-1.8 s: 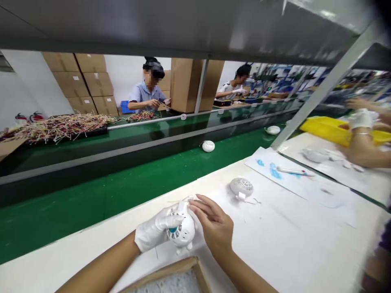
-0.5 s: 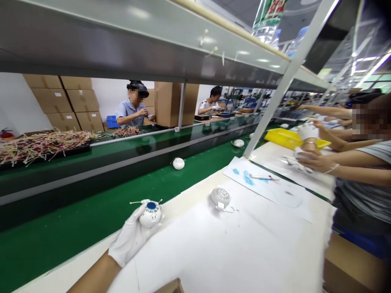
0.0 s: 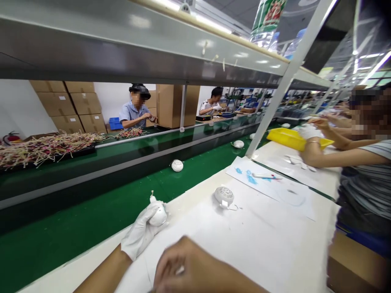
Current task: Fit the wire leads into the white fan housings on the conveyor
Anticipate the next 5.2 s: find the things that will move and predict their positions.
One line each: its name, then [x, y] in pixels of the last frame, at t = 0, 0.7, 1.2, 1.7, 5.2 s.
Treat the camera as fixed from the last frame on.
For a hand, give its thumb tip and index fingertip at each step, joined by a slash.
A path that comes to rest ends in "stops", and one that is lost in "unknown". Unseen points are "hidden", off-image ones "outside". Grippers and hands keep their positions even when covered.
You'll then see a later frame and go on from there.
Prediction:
white round fan housing with wire leads: [159, 215] [162, 220] [168, 228] [169, 233] hidden
white round fan housing with wire leads: [177, 165] [177, 165] [177, 165] [177, 165] [160, 206]
right hand: [157, 289]/[153, 286] [182, 211]/[182, 207] [178, 214]/[178, 212] [176, 219]/[177, 218] unknown

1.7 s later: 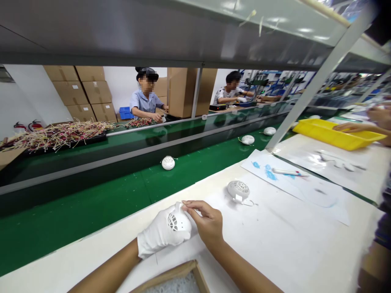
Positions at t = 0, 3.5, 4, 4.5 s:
white round fan housing with wire leads: [168, 163] [170, 195] [170, 196] [173, 201]
left hand: [179, 215]/[183, 209] [168, 183]/[175, 184] [171, 190]/[176, 188] [176, 193]/[180, 190]

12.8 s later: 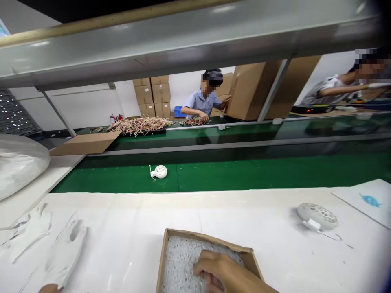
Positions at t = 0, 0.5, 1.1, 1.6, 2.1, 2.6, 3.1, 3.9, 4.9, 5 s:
white round fan housing with wire leads: [160, 172] [160, 172] [177, 176] [182, 183] [188, 186] [190, 187] [193, 192] [193, 195] [178, 188] [178, 188]

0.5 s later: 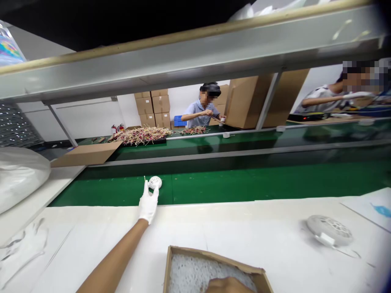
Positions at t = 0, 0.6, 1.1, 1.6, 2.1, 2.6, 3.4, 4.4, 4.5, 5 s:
white round fan housing with wire leads: [155, 183] [179, 188] [185, 195] [190, 198] [193, 199] [196, 204] [196, 208] [180, 201] stops
left hand: [156, 191]/[153, 187] [180, 183]/[178, 179] [192, 200]/[183, 182] [197, 206]/[188, 184] [198, 208]/[191, 185] [206, 218]/[201, 194] [208, 220]/[205, 198] [185, 190]/[200, 198] [186, 190]/[199, 197] [193, 200]/[198, 197]

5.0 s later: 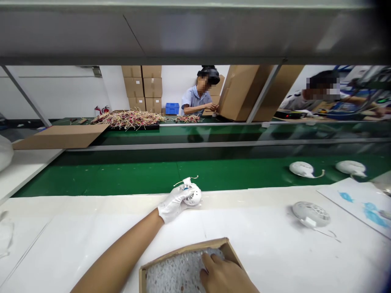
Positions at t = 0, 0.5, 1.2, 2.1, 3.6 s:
white round fan housing with wire leads: [191, 195] [188, 192] [193, 202] [194, 198] [199, 207]
left hand: [195, 190]/[198, 186] [192, 185]/[197, 184] [198, 190]/[200, 190] [203, 200]/[190, 178] [202, 195]/[202, 184]
right hand: [207, 266]/[211, 282] [201, 208]/[198, 211] [208, 186]/[207, 186] [204, 193]/[206, 192] [205, 189]/[212, 181]

